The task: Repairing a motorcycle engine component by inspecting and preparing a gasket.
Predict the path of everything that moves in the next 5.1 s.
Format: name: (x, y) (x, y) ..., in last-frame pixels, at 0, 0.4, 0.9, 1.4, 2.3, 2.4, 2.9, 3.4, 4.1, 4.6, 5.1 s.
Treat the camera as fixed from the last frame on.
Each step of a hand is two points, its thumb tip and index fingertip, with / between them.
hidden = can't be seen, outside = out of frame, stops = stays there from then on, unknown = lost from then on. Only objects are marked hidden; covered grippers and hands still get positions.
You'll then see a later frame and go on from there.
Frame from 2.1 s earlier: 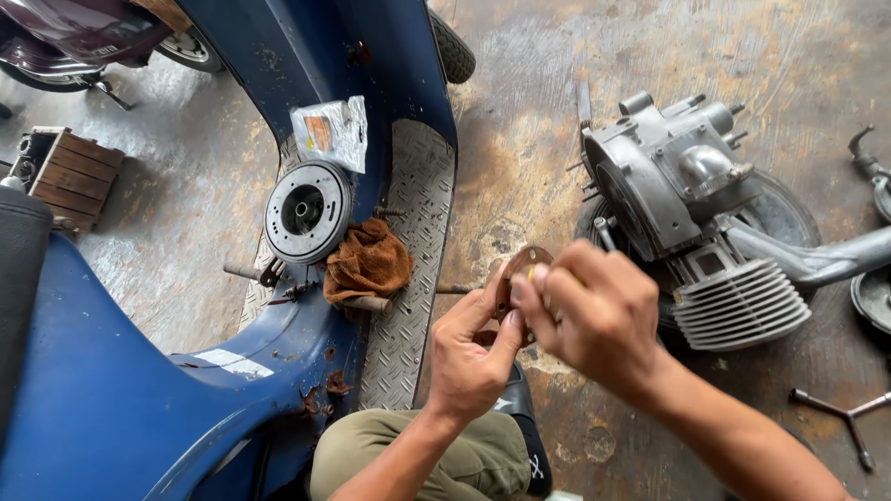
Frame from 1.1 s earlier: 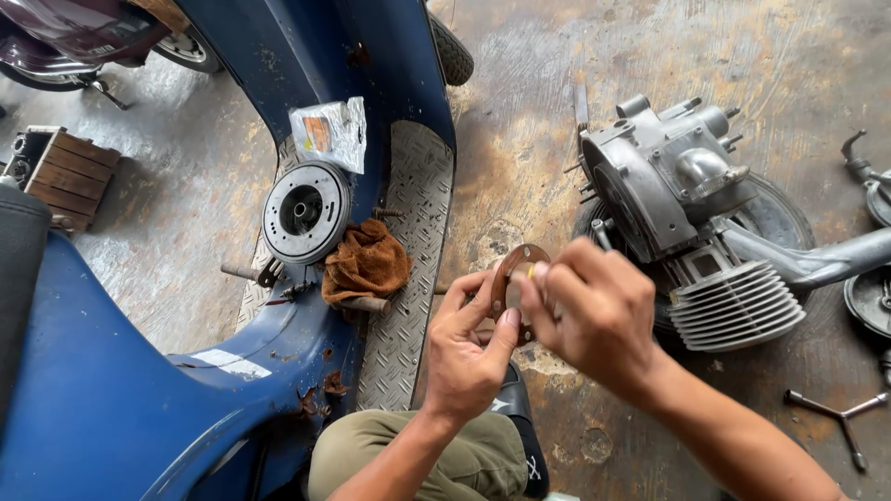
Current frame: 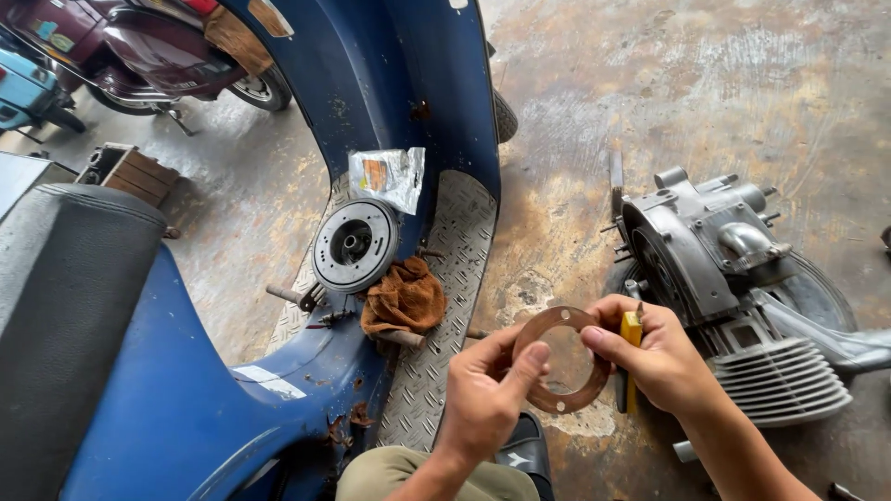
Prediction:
copper ring gasket: (561, 359) (567, 376) (572, 385) (572, 357) (577, 358) (576, 360) stops
yellow utility knife: (631, 348) (636, 360) (631, 361) (633, 341) (604, 340) (607, 337) (601, 338) (599, 339) hidden hidden hidden
left hand: (545, 355)/(545, 329) (562, 351)/(561, 359) (538, 331)/(559, 364) (549, 344)/(551, 323) (566, 364)/(566, 325) (566, 365)/(568, 324) (562, 363)/(564, 321) (566, 364)/(567, 321) (565, 370)/(575, 332) (568, 361)/(571, 323) (571, 365)/(573, 324)
right hand: (590, 338)/(584, 333) (589, 347)/(587, 349) (580, 348)/(576, 350) (637, 321)/(623, 297) (584, 326)/(593, 333) (586, 323)/(597, 333) (582, 321)/(596, 337) (588, 323)/(596, 341) (573, 337)/(587, 346) (578, 342)/(589, 359) (579, 342)/(587, 354)

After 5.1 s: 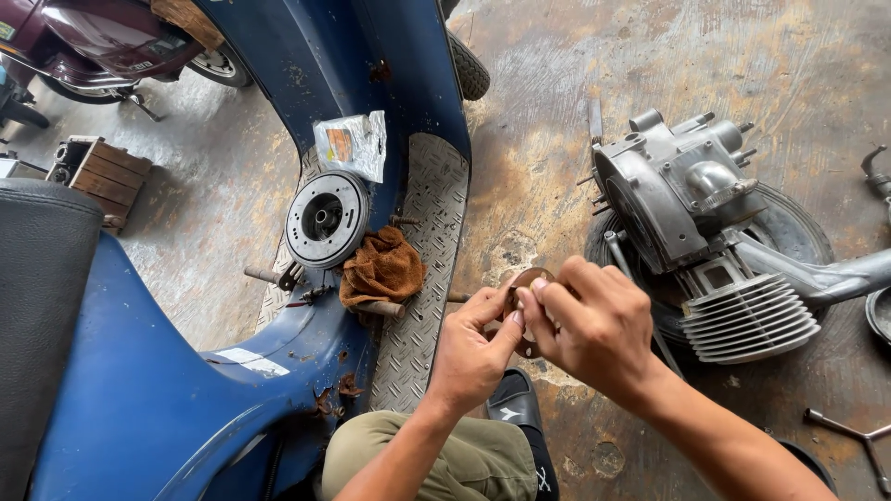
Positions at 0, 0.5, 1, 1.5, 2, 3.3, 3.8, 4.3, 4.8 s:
yellow utility knife: hidden hidden hidden hidden hidden (585, 285) (575, 275) (566, 280) (552, 284)
left hand: (529, 311)/(529, 271) (527, 312)/(527, 271) (526, 311)/(525, 270) (526, 311)/(526, 271) (524, 312)/(527, 271) (506, 302)/(524, 306) (511, 312)/(532, 310) (515, 312)/(528, 287) (514, 310)/(524, 277)
right hand: (533, 287)/(542, 298) (533, 285)/(543, 298) (532, 285)/(540, 291) (535, 284)/(541, 292) (536, 283)/(542, 292) (545, 284)/(543, 288) (542, 280)/(546, 265) (539, 264)/(557, 273) (528, 264)/(548, 279)

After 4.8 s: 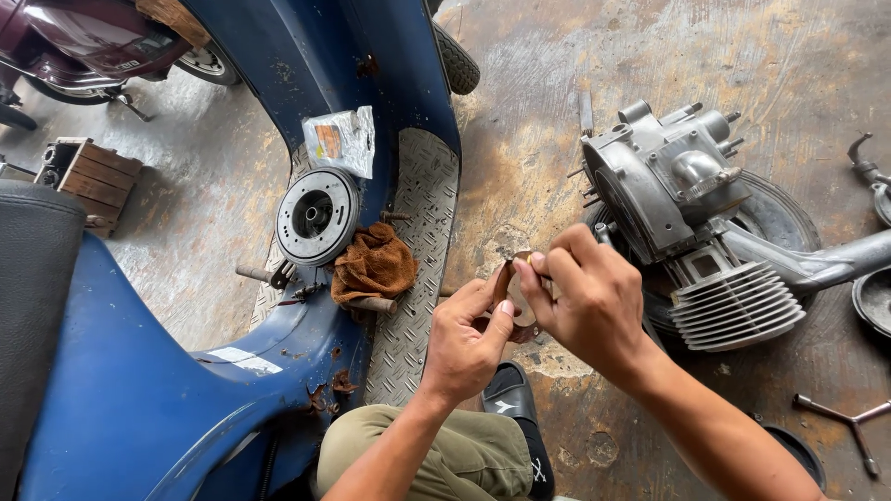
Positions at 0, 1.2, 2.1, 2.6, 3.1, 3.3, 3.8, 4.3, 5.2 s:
yellow utility knife: (548, 277) hidden (565, 280) (564, 280) (561, 284) (567, 284) (566, 283) hidden hidden
right hand: (525, 258)/(545, 272) (522, 278)/(535, 293) (529, 271)/(538, 287) (526, 274)/(537, 290) (521, 280)/(534, 295) (527, 279)/(537, 292) (528, 277)/(539, 292) (524, 270)/(540, 286) (522, 277)/(541, 288)

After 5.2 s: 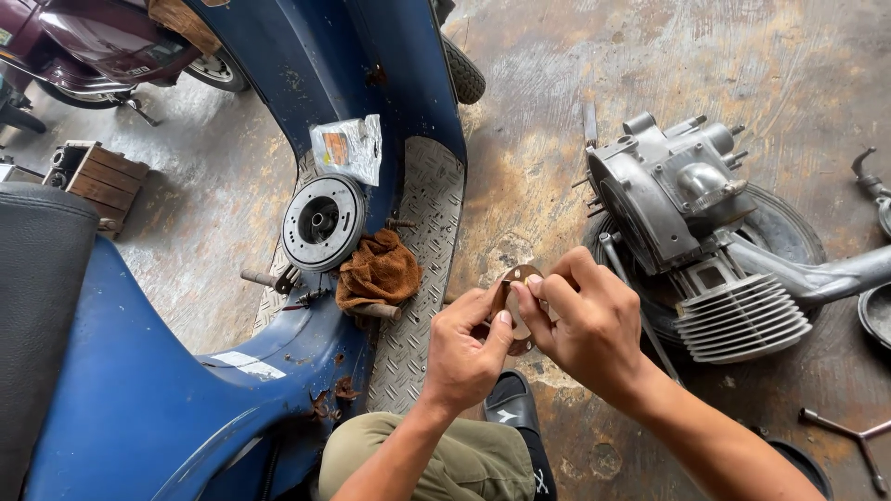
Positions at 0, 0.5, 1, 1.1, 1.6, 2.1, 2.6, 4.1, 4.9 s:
yellow utility knife: hidden hidden hidden hidden hidden hidden hidden (576, 284) (550, 288)
left hand: (507, 317)/(514, 278) (506, 314)/(514, 277) (510, 319)/(518, 281) (507, 317)/(516, 279) (505, 314)/(512, 275) (504, 315)/(511, 276) (504, 314)/(510, 275) (502, 323)/(515, 291) (472, 278)/(494, 304)
right hand: (522, 282)/(541, 293) (521, 288)/(537, 303) (526, 274)/(544, 290) (524, 270)/(544, 285) (527, 275)/(542, 291) (527, 275)/(543, 288) (526, 280)/(545, 299) (539, 265)/(561, 273) (545, 271)/(531, 274)

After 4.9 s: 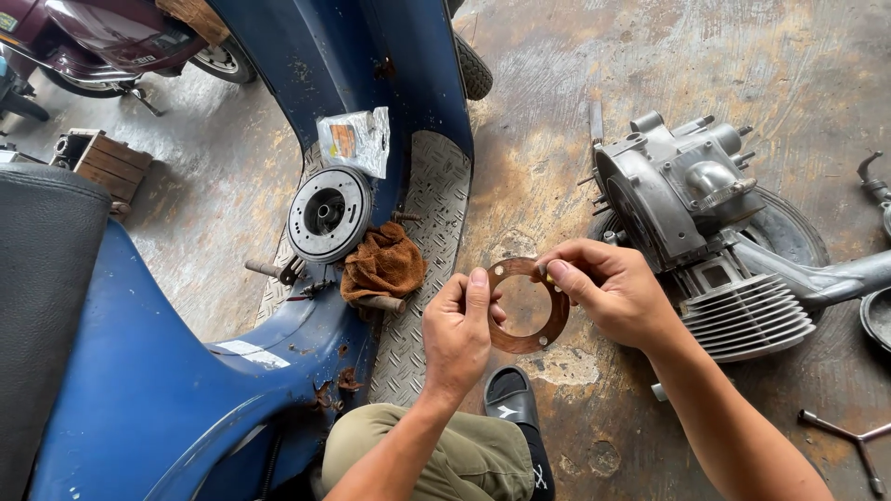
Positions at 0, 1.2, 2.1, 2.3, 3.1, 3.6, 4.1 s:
yellow utility knife: (557, 283) (554, 282) (555, 285) (555, 283) (557, 288) (579, 289) (579, 287)
left hand: (479, 271)/(500, 297) (518, 306)/(523, 269) (512, 306)/(524, 275) stops
right hand: (553, 265)/(538, 268) (534, 264)/(545, 276) (533, 267)/(546, 281) (536, 262)/(548, 275) (540, 267)/(551, 280) (535, 283)/(548, 298) (537, 277)/(551, 296)

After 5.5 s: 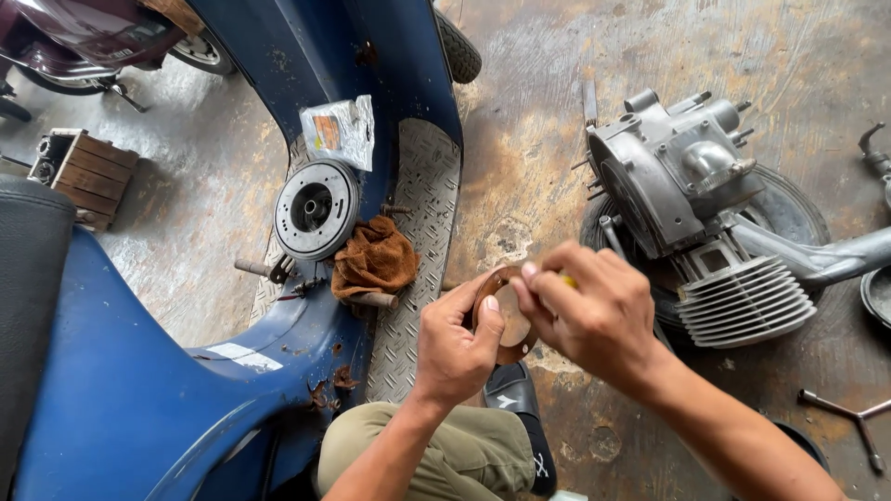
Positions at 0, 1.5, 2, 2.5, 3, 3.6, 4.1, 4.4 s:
copper ring gasket: (508, 313) (517, 295) (515, 290) (521, 289) (522, 292) (509, 282) (522, 319) (527, 336)
yellow utility knife: (567, 281) (568, 268) (561, 274) (554, 279) (548, 284) (569, 303) (584, 316) (585, 318)
left hand: (492, 301)/(511, 269) (506, 313)/(505, 256) (499, 320)/(506, 256) (505, 327)/(512, 261) (512, 309)/(512, 266) (475, 273)/(485, 282) (496, 282)/(505, 291) (510, 289)/(518, 304)
right hand: (525, 274)/(538, 288) (528, 260)/(539, 274) (517, 267)/(534, 272) (521, 267)/(537, 269) (520, 275)/(536, 270) (541, 263)/(530, 267) (535, 301)/(539, 309) (534, 317)/(539, 325)

